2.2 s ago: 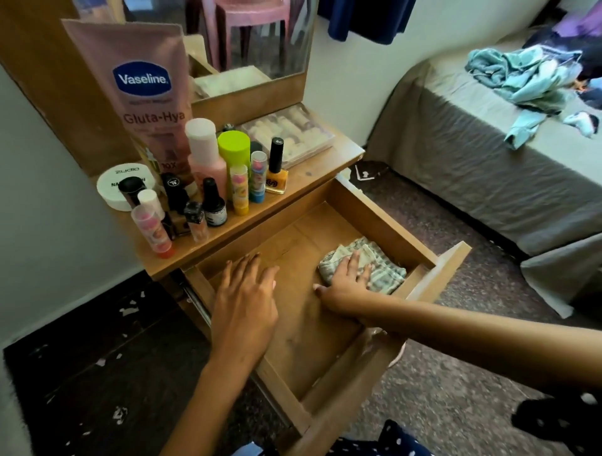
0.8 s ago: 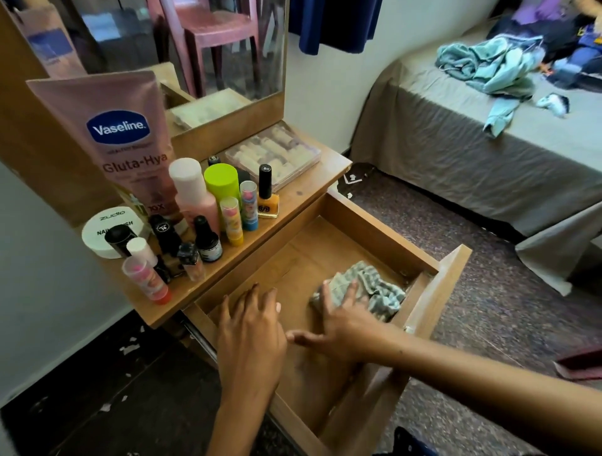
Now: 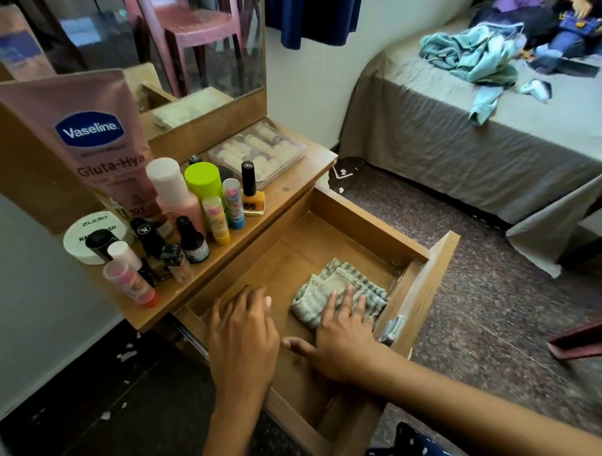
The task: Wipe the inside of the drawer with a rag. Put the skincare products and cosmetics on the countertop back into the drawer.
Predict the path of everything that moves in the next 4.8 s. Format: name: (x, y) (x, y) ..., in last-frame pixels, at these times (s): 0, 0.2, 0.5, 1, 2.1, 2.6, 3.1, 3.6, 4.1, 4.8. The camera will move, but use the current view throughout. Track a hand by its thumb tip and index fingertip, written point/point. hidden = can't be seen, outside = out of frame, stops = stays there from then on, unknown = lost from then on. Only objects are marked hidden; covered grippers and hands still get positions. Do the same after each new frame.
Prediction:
green checked rag: (339, 292) (347, 280) (359, 264) (341, 249) (341, 233) (276, 102) (286, 129) (282, 136) stops
left hand: (265, 307)/(264, 295) (266, 297)/(266, 293) (270, 304)/(269, 298) (279, 305)/(274, 294) (294, 277)/(291, 257) (322, 250)/(292, 205) (308, 241)/(290, 195) (319, 256)/(316, 227) (168, 323)/(165, 310) (166, 294)/(135, 292)
right hand: (283, 337)/(334, 286) (291, 311)/(341, 272) (301, 295)/(353, 256) (293, 285)/(331, 242) (345, 211)/(337, 225) (294, 107)/(292, 106) (264, 136)/(259, 136) (283, 164)/(273, 157) (227, 268)/(222, 271) (201, 300)/(195, 271)

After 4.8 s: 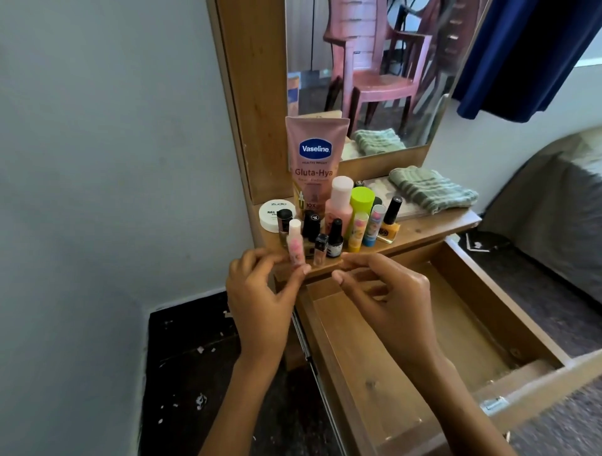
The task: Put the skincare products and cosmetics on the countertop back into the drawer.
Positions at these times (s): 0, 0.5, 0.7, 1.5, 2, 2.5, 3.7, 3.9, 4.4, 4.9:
pink lip balm tube: (296, 250) (343, 306) (328, 311) (326, 304) stops
small nude lip gloss with black cap: (320, 250) (320, 250) (320, 250) (320, 250) (320, 251) (345, 302) (339, 301) stops
blue lip balm tube: (373, 226) (373, 226) (373, 226) (373, 226) (373, 226) (373, 226) (373, 226) (373, 226) (381, 257) (352, 294)
left hand: (310, 265)/(291, 256) (313, 287)/(308, 270) (297, 280)/(296, 270) (297, 264)/(293, 254) (292, 263)/(287, 254) (294, 267)/(292, 259) (330, 286)/(329, 274) (328, 292)/(328, 282) (328, 289)/(329, 277) (324, 286)/(328, 273)
right hand: (336, 277)/(339, 256) (337, 312)/(341, 298) (326, 314)/(324, 304) (335, 277)/(336, 259) (318, 261)/(326, 251) (346, 303)/(343, 292) (387, 226)/(397, 191) (379, 226)/(382, 202) (382, 259)/(388, 241) (354, 294)/(350, 283)

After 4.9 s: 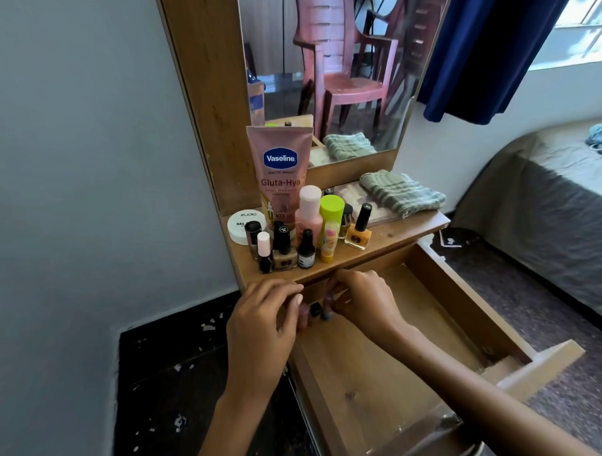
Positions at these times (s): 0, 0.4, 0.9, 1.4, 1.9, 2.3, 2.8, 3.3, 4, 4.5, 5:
yellow lip balm tube: (329, 242) (329, 242) (332, 246) (357, 296) (342, 303) (343, 301) stops
dark nail polish with white cap: (264, 252) (264, 252) (264, 252) (264, 252) (264, 252) (264, 252) (264, 252) (263, 248) (288, 305) (319, 332) (308, 333)
left hand: (297, 299)/(301, 286) (309, 287)/(310, 272) (317, 302)/(315, 282) (304, 304)/(303, 288) (299, 302)/(299, 287) (297, 300)/(298, 285) (290, 295)/(292, 283) (270, 254)/(246, 217) (301, 304)/(290, 293) (259, 268)/(251, 248) (259, 263)/(250, 245)
right hand: (330, 303)/(325, 293) (337, 291)/(339, 272) (328, 247)/(339, 230) (361, 299)/(360, 288) (344, 301)/(340, 286) (343, 303)/(340, 282) (348, 285)/(341, 263) (325, 264)/(321, 258) (293, 336)/(287, 304) (315, 337)/(311, 322) (304, 332)/(298, 322)

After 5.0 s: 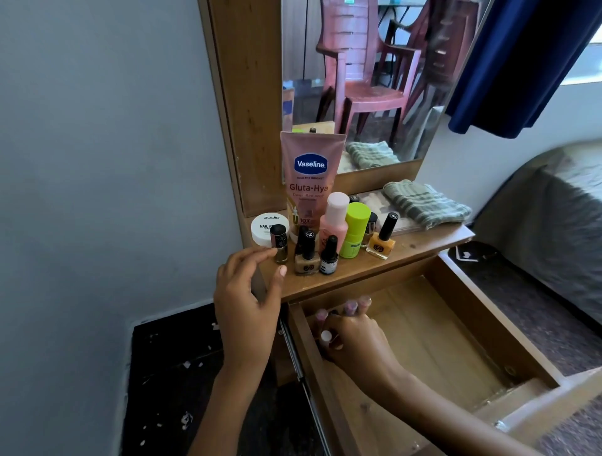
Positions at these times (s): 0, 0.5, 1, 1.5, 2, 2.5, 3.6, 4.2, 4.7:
dark glitter nail polish with wide black cap: (279, 243) (278, 240) (310, 274) (358, 319) (342, 336) stops
square beige nail polish with black cap: (308, 253) (308, 253) (308, 253) (308, 253) (308, 253) (308, 253) (370, 326) (359, 333) (358, 332)
left hand: (283, 267)/(275, 248) (289, 250)/(266, 219) (322, 281)/(302, 254) (319, 296)/(309, 274) (302, 291)/(299, 277) (314, 265)/(294, 237) (324, 278)/(324, 252) (320, 281)/(320, 263) (314, 272)/(310, 256)
right hand: (322, 338)/(316, 328) (343, 322)/(335, 306) (333, 304)/(333, 272) (354, 326)/(351, 304) (342, 342)/(334, 320) (352, 330)/(344, 308) (362, 326)/(366, 311) (355, 321)/(356, 315) (354, 320)/(357, 317)

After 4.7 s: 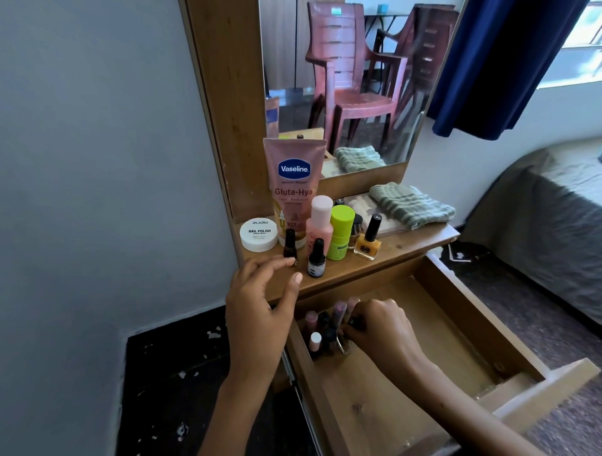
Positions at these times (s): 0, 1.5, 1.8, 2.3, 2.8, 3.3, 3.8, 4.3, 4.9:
slim dark nail polish with black cap: (290, 245) (367, 330) stops
black nail polish with white label: (316, 259) (316, 259) (316, 259) (318, 261) (385, 295) (383, 319) stops
left hand: (299, 274)/(295, 258) (321, 285)/(313, 270) (328, 278)/(311, 256) (329, 271)/(309, 255) (362, 310)/(352, 272) (331, 293)/(332, 279) stops
right hand: (343, 321)/(346, 318) (366, 330)/(360, 317) (367, 324)/(356, 310) (365, 304)/(365, 289) (379, 299)/(378, 285) (378, 324)/(374, 308) (376, 326)/(369, 310) (386, 314)/(376, 287) (369, 234)/(378, 220)

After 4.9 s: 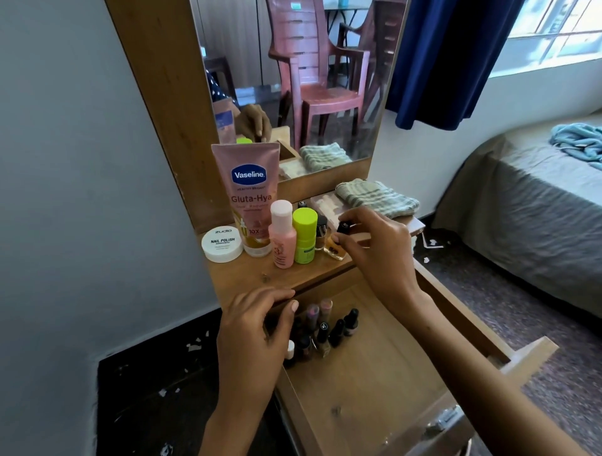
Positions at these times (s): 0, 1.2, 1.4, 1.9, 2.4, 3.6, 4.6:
orange nail polish with black cap: (337, 242) (302, 368) (302, 363) (302, 364) (298, 363) (301, 365) (303, 373)
clear glitter nail polish with wide black cap: (321, 228) (321, 228) (321, 228) (322, 232) (344, 297) (326, 364) (327, 362)
left hand: (295, 304)/(297, 289) (303, 339)/(301, 316) (326, 381)/(322, 347) (325, 354)/(327, 330) (326, 353)/(327, 329) (322, 353)/(326, 327) (306, 270)/(303, 235)
right hand: (333, 236)/(341, 220) (313, 359)/(296, 342) (344, 282)/(338, 276) (322, 242)/(320, 217) (342, 301)/(340, 277) (324, 367)/(322, 352) (309, 238)/(308, 211)

